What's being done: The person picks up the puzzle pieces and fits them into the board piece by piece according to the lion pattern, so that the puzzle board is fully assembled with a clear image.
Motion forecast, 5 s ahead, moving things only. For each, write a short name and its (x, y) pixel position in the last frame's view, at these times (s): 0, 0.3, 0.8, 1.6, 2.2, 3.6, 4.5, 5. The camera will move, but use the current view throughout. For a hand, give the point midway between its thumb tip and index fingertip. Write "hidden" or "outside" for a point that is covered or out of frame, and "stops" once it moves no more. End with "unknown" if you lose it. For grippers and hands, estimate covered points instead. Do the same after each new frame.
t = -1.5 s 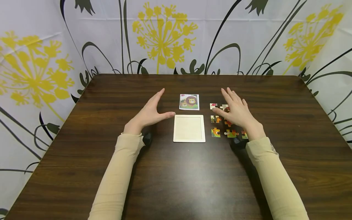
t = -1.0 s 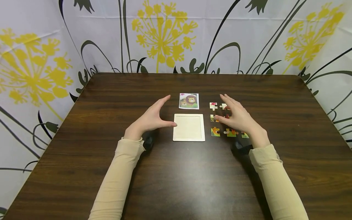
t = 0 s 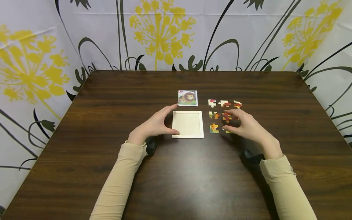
right hand: (217, 120) (226, 123) (236, 123) (238, 125) (234, 127) (237, 130) stops

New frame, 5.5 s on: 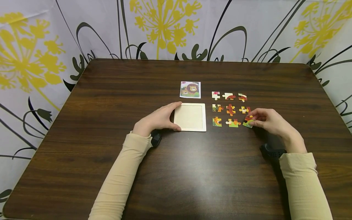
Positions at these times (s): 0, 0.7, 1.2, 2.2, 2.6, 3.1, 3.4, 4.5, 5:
green and red corner puzzle piece: (248, 122) (245, 121) (234, 117) (203, 117) (199, 120) (198, 122) stops
right hand: (240, 121) (239, 117) (227, 114) (196, 113) (192, 116) (192, 118) (192, 120) stops

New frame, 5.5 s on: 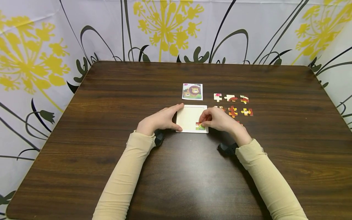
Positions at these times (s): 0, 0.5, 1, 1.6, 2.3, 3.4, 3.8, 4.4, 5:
right hand: (194, 124) (195, 123) (210, 120) (231, 118) (247, 120) (250, 112) (245, 111) (241, 112) (242, 112)

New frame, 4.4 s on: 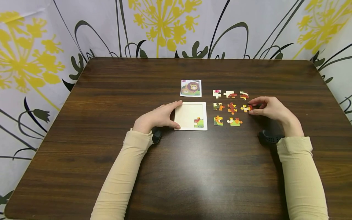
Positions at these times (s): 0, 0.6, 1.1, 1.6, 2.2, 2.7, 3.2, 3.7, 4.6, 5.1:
lion face edge puzzle piece: (247, 108) (247, 109) (248, 110) (249, 109) (248, 108) (245, 105) (231, 102) (209, 106) (197, 114) (197, 116)
right hand: (240, 108) (242, 109) (243, 110) (244, 109) (244, 108) (241, 105) (226, 103) (204, 106) (192, 112) (192, 114)

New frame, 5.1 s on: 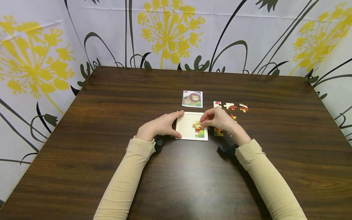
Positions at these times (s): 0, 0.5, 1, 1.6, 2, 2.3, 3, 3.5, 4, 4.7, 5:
right hand: (194, 124) (193, 124) (194, 123) (194, 124) (194, 125) (194, 125) (198, 124) (212, 123) (233, 118) (242, 110) (241, 108)

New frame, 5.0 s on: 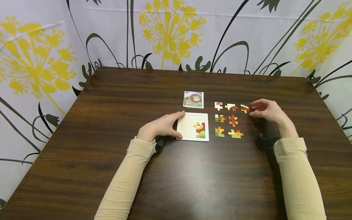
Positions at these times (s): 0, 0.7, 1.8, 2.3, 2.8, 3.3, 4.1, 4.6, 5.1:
cream corner puzzle piece with red-brown mane: (245, 109) (245, 109) (245, 108) (245, 108) (245, 108) (246, 109) (237, 106) (220, 108) (209, 111)
right hand: (242, 109) (237, 108) (237, 109) (237, 109) (238, 109) (238, 109) (230, 103) (214, 105) (202, 108)

